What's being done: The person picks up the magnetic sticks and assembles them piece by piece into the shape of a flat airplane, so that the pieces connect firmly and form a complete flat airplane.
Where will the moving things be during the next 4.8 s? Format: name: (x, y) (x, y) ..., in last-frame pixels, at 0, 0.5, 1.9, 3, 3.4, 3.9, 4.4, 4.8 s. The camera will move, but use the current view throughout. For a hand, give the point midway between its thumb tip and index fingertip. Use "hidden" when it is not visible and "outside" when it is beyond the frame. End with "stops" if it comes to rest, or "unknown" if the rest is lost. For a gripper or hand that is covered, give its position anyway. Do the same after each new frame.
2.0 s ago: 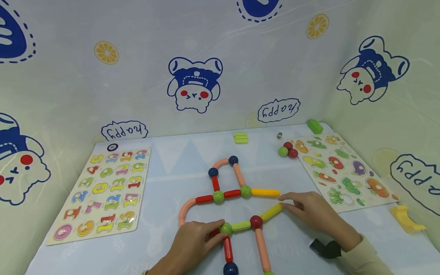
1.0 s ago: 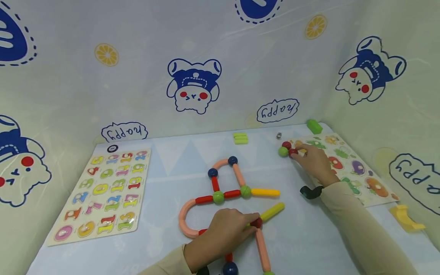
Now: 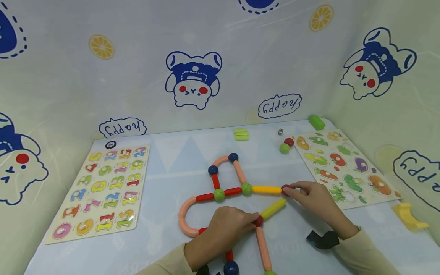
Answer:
short light green magnetic stick: (242, 138) (242, 138) (241, 138) (253, 147) (287, 177) (303, 197) stops
right hand: (286, 190) (286, 194) (245, 139) (257, 151) (291, 180) (309, 200) (302, 191) (267, 152)

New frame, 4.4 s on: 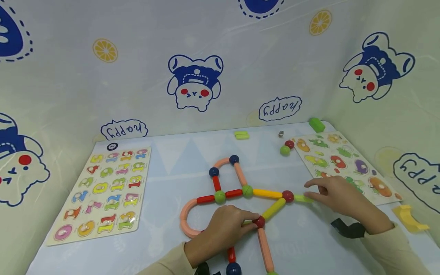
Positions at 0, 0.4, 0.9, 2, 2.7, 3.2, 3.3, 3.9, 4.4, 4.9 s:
short light green magnetic stick: (243, 137) (243, 137) (242, 138) (284, 174) (301, 189) (297, 187) stops
green magnetic ball: (285, 150) (285, 150) (285, 150) (285, 150) (285, 150) (285, 150) (285, 150) (285, 150) (288, 152) (306, 174)
right hand: (303, 193) (268, 154) (243, 136) (286, 176) (304, 190) (300, 189) (300, 189) (294, 156) (288, 154) (306, 175)

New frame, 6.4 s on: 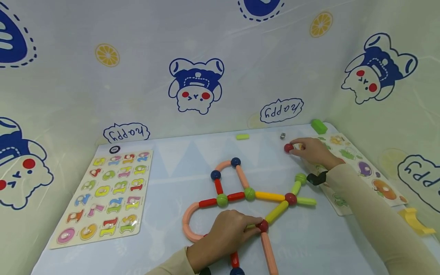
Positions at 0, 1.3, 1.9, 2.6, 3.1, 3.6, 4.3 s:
red magnetic ball: (289, 148) (322, 203) stops
short light green magnetic stick: (242, 137) (242, 137) (242, 137) (242, 137) (244, 139) (266, 151) hidden
right hand: (290, 149) (323, 206) (300, 177) (263, 142) (245, 140) (268, 153) unknown

